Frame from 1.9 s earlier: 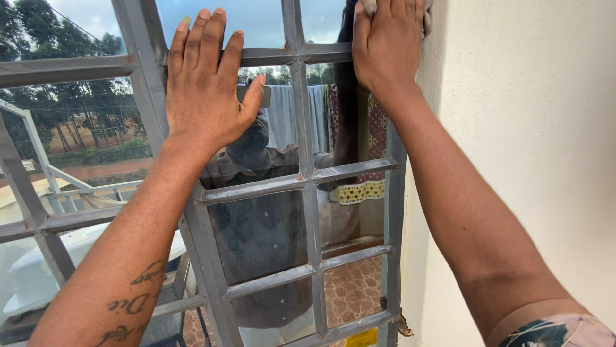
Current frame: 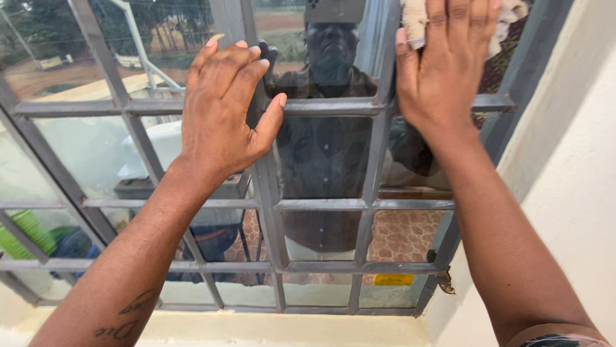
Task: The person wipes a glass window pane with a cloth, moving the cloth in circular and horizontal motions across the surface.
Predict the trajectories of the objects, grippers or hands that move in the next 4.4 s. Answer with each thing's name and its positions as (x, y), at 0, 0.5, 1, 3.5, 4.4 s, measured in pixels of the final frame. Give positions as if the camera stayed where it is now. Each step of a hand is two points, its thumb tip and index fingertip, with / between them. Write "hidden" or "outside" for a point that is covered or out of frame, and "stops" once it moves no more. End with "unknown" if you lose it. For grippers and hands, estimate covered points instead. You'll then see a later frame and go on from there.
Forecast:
beige and purple cloth: (460, 19) (480, 55) (425, 132) (297, 41) (295, 67)
left hand: (281, 98)/(266, 64) (275, 137)/(267, 91) (326, 190)/(306, 147) (346, 38)/(318, 18) (335, 99)/(316, 52)
right hand: (411, 32)/outside (441, 58)/(478, 25) (439, 119)/(432, 118) (404, 108)/(429, 69) (378, 147)/(408, 102)

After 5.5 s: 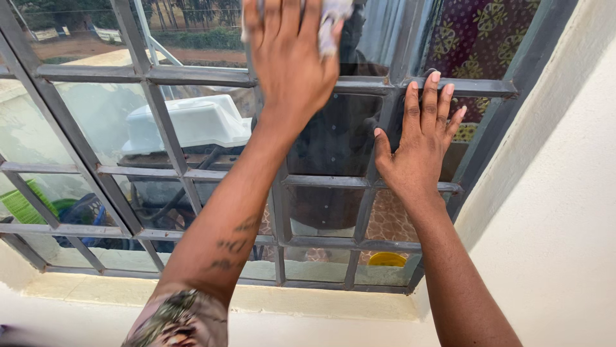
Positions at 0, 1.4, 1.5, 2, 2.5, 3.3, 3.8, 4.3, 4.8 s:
beige and purple cloth: (303, 17) (306, 44) (313, 4) outside (361, 84) (352, 96) (300, 79) (316, 40) (378, 50)
left hand: (337, 20)/outside (332, 72)/(324, 15) (337, 40)/outside outside (363, 117)/(384, 70) (361, 124)/(368, 84) (322, 105)/(310, 61) (359, 66)/(331, 9) (405, 83)/(398, 25)

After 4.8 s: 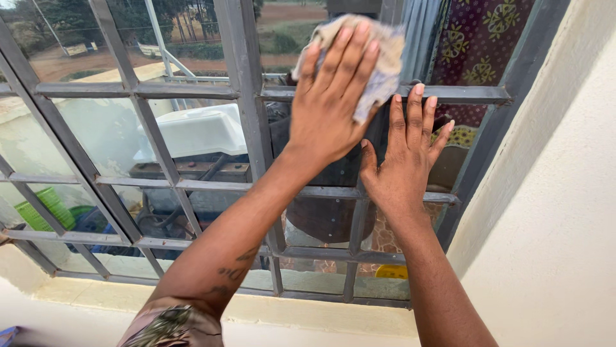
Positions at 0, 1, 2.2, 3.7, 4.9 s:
beige and purple cloth: (354, 60) (452, 46) outside (436, 39) (394, 162)
left hand: (383, 92)/(373, 34) (475, 78)/(488, 20) outside (454, 70)/(462, 15) (411, 188)/(419, 150)
right hand: (366, 144)/(399, 99) (459, 137)/(456, 121) (500, 149)/(498, 141) (494, 152)/(490, 147) (501, 153)/(496, 151)

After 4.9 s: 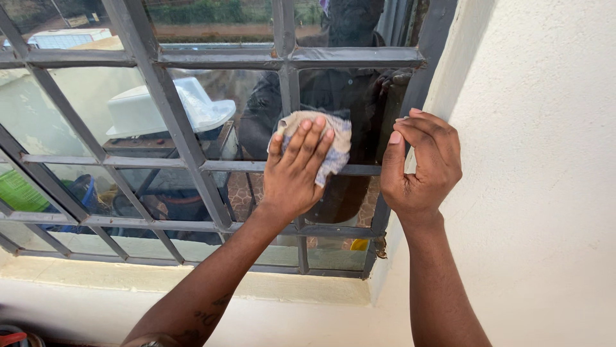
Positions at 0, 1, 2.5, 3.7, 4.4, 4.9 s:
beige and purple cloth: (313, 143) (389, 100) (340, 169) (376, 169) (323, 120) (316, 108)
left hand: (333, 170)/(335, 130) (398, 130)/(414, 86) (344, 202)/(355, 163) (370, 200)/(388, 165) (318, 153)/(327, 109) (321, 135)/(322, 97)
right hand: (398, 133)/(394, 131) (420, 142)/(409, 135) (441, 186)/(423, 187) (429, 185)/(415, 185) (399, 187)/(388, 188) (387, 191)/(376, 191)

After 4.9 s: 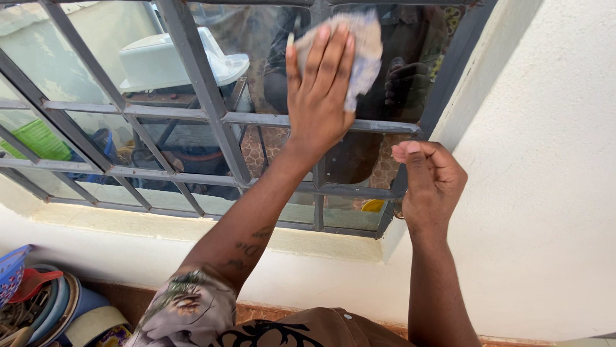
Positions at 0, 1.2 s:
beige and purple cloth: (342, 56) (371, 98)
left hand: (344, 88)/(351, 41) (365, 127)/(385, 90)

